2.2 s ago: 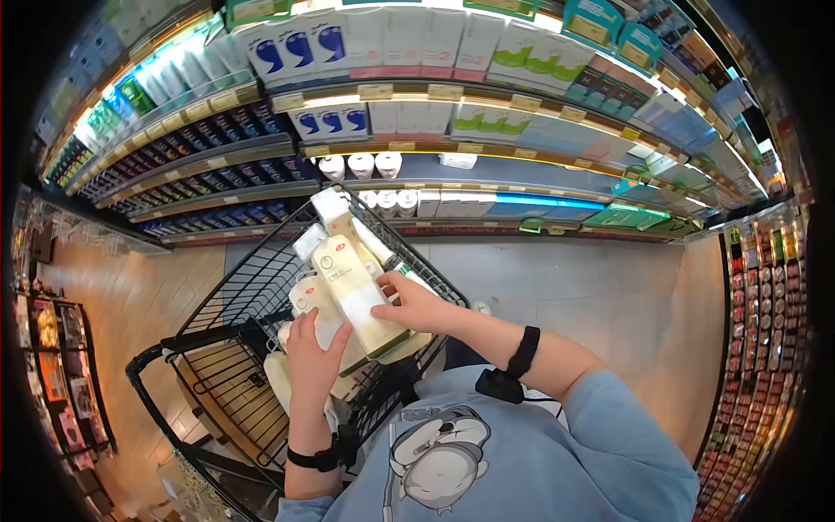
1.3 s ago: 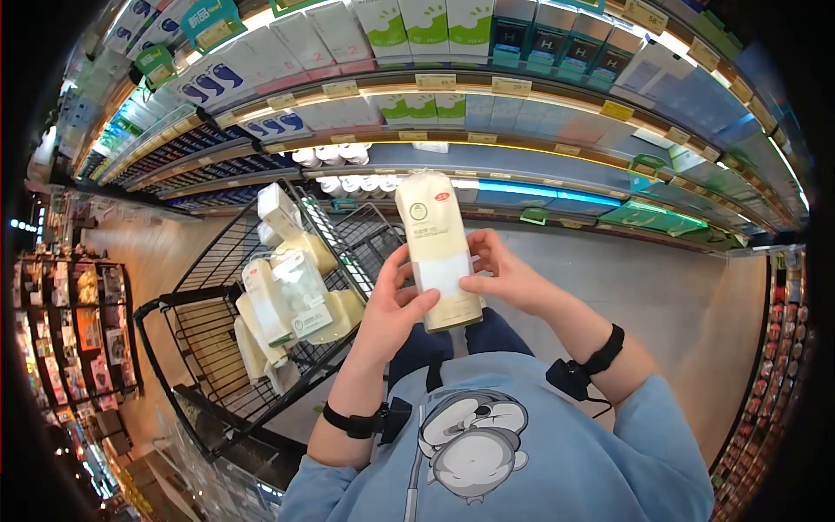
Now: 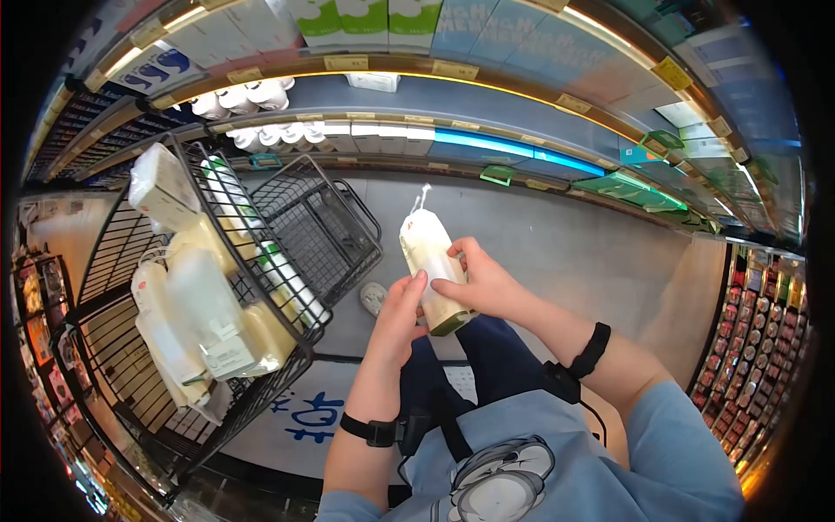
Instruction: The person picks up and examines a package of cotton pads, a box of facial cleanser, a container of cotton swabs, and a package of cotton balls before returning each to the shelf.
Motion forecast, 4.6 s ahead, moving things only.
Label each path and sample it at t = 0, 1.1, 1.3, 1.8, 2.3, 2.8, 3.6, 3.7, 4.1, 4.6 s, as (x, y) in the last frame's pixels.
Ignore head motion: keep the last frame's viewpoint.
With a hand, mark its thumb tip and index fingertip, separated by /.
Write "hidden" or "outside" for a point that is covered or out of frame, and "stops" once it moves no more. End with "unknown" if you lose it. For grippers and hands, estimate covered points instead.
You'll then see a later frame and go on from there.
cream cotton pad pack with green base: (434, 271) (471, 238) (468, 236) (469, 236) (445, 255) (448, 258) (439, 263) (443, 257) (479, 223) (489, 249)
left hand: (421, 274)/(423, 279) (448, 246)/(474, 235) (439, 254)/(470, 238) (430, 259)/(474, 239) (456, 272)/(436, 267) (472, 291)/(435, 264) (440, 291)/(419, 265) (440, 286)/(420, 260) (473, 248)/(460, 227) (487, 272)/(474, 254)
right hand: (437, 285)/(455, 250) (516, 269)/(489, 238) (529, 268)/(496, 240) (525, 270)/(496, 245) (471, 269)/(461, 248) (454, 272)/(461, 263) (447, 268)/(449, 262) (452, 259)/(453, 254) (488, 226)/(486, 226) (572, 287)/(566, 281)

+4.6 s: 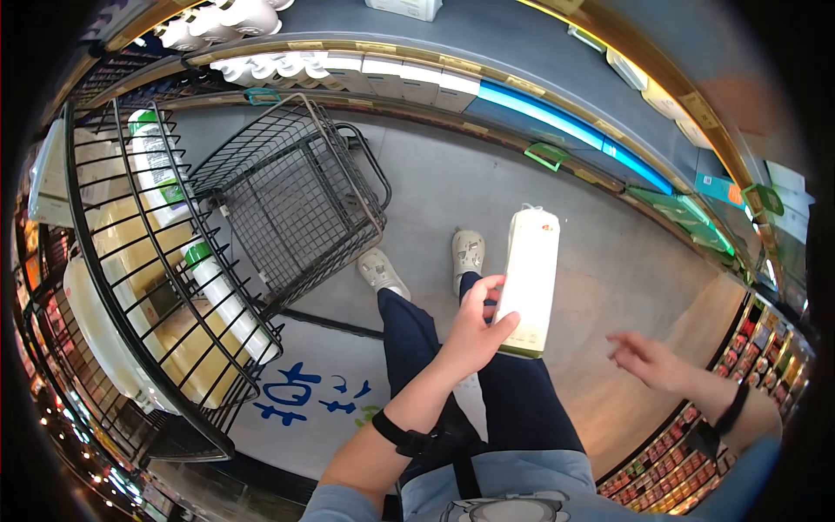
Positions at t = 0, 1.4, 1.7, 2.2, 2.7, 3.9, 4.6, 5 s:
cream cotton pad pack with green base: (528, 282) (557, 49) (553, 52) (548, 49) (547, 47) (537, 46) stops
left hand: (518, 316)/(504, 280) (541, 81)/(537, 36) (534, 89)/(528, 49) (543, 78)/(523, 37) (546, 78)/(522, 37) (539, 101)/(516, 53) outside (130, 467)/(113, 447)
right hand: (618, 359)/(611, 341) (558, 62)/(557, 51) (552, 67)/(553, 58) (549, 57)/(551, 47) (552, 56)/(557, 44) (553, 72)/(547, 49) (297, 254)/(252, 225) (103, 444)/(93, 420)

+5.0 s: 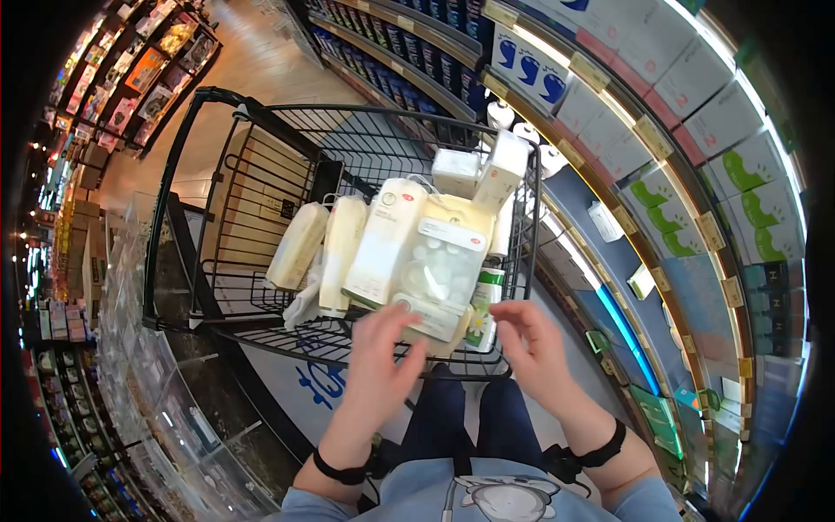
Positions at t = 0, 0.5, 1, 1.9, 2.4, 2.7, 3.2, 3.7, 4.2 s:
cream cotton pad pack with green base: (384, 243) (386, 234) (512, 264) (634, 353) (650, 328) (646, 320) (643, 319) (650, 312) (652, 294)
left hand: (427, 350)/(424, 328) (376, 291)/(351, 250) (478, 373)/(468, 297) (630, 368)/(625, 351) (642, 330)/(640, 315) (639, 303)/(643, 288) (637, 298)/(638, 287) (632, 289)/(632, 282) (634, 289)/(639, 278)
right hand: (501, 327)/(496, 311) (414, 320)/(408, 299) (505, 354)/(550, 290) (642, 366)/(633, 358) (649, 340)/(646, 338) (650, 332)/(648, 330) (648, 329)/(645, 327) (653, 322)/(652, 319) (644, 305)/(663, 296)

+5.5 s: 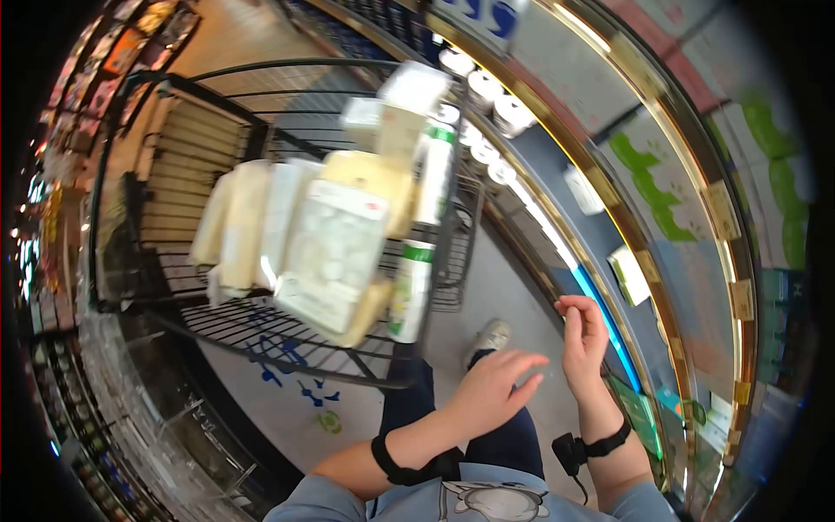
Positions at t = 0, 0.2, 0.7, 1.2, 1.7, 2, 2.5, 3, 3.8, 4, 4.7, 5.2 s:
cream cotton pad pack with green base: (244, 224) (244, 224) (237, 227) (224, 226) (238, 244) (296, 259) (440, 325) (578, 355) (628, 295) (630, 290) (630, 282) (626, 279)
left hand: (539, 379)/(544, 361) (448, 425)/(457, 403) (230, 287)/(197, 246) (189, 275)/(200, 251) (208, 335)/(167, 278) (223, 352)/(189, 294) (353, 407)/(359, 335) (554, 371)/(557, 341) (601, 300)/(615, 278) (604, 296)/(619, 273) (615, 296)/(616, 268) (618, 291)/(614, 265)
right hand: (570, 308)/(563, 304) (507, 314)/(495, 306) (301, 338)/(281, 326) (273, 347)/(262, 331) (192, 330)/(234, 256) (246, 303)/(292, 252) (440, 380)/(444, 306) (576, 369)/(570, 353) (615, 301)/(620, 294) (619, 296)/(625, 289) (619, 292)/(619, 289) (628, 292)/(634, 283)

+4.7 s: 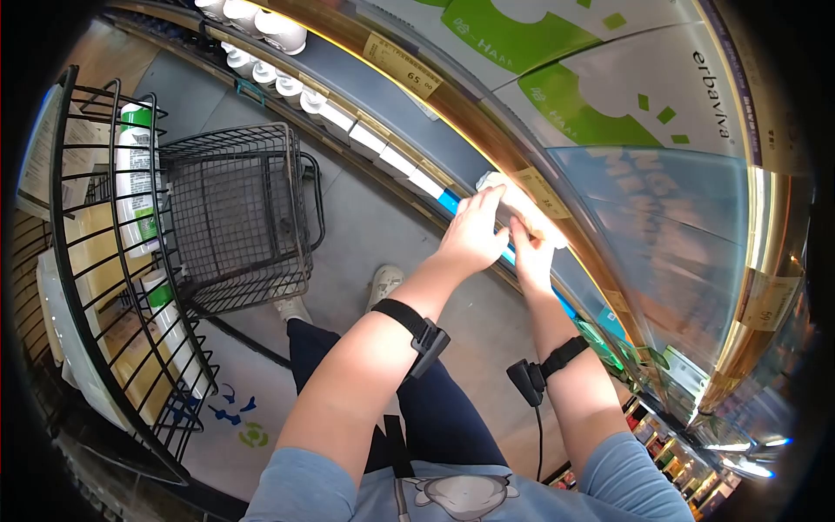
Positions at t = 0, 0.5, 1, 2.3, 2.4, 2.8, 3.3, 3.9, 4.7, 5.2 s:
left hand: (502, 233)/(496, 191) (503, 226)/(490, 187) (508, 222)/(491, 183) (509, 227)/(507, 182) (512, 230)/(511, 189) (521, 207)/(512, 189) (513, 215)/(506, 184) (439, 428)/(443, 422) unknown
right hand: (510, 222)/(510, 217) (528, 214)/(536, 200) (523, 201)/(531, 189) (517, 238)/(544, 215) (517, 238)/(539, 214) (547, 211)/(555, 206) (529, 224)/(538, 203) (454, 344)/(442, 337) unknown

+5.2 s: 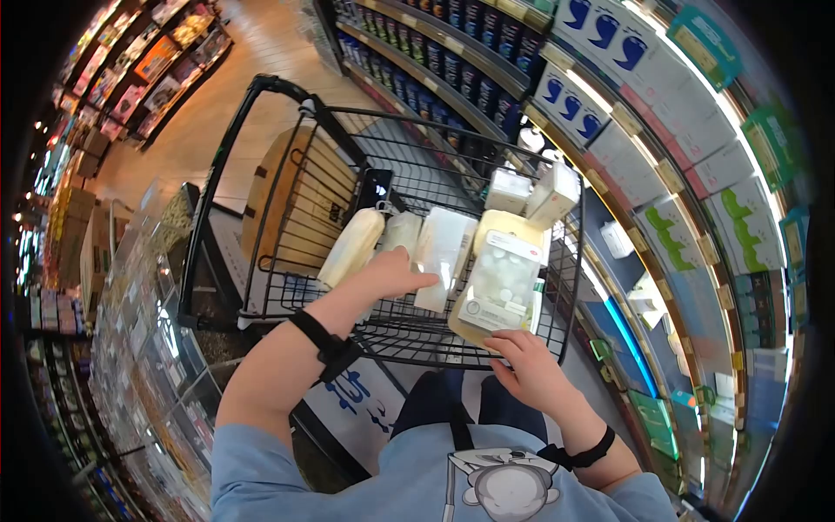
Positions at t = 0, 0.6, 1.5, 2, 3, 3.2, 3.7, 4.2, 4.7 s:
white and pink facial cleanser box: (442, 257) (436, 233) (545, 333) (611, 366) (694, 425) (707, 424) (713, 398) (704, 387) (716, 397)
left hand: (432, 282)/(405, 261) (444, 257)/(426, 240) (538, 303)/(588, 264) (624, 388)/(616, 342) (682, 432)/(697, 411) (695, 420)/(719, 398) (700, 422)/(715, 398) (707, 419)/(724, 394) (712, 424)/(727, 401)
right hand: (496, 366)/(492, 342) (523, 364)/(521, 343) (564, 367)/(559, 331) (631, 401)/(625, 360) (703, 445)/(721, 419) (709, 434)/(726, 421) (715, 407)/(729, 399) (707, 398)/(710, 391) (712, 399)/(715, 395)

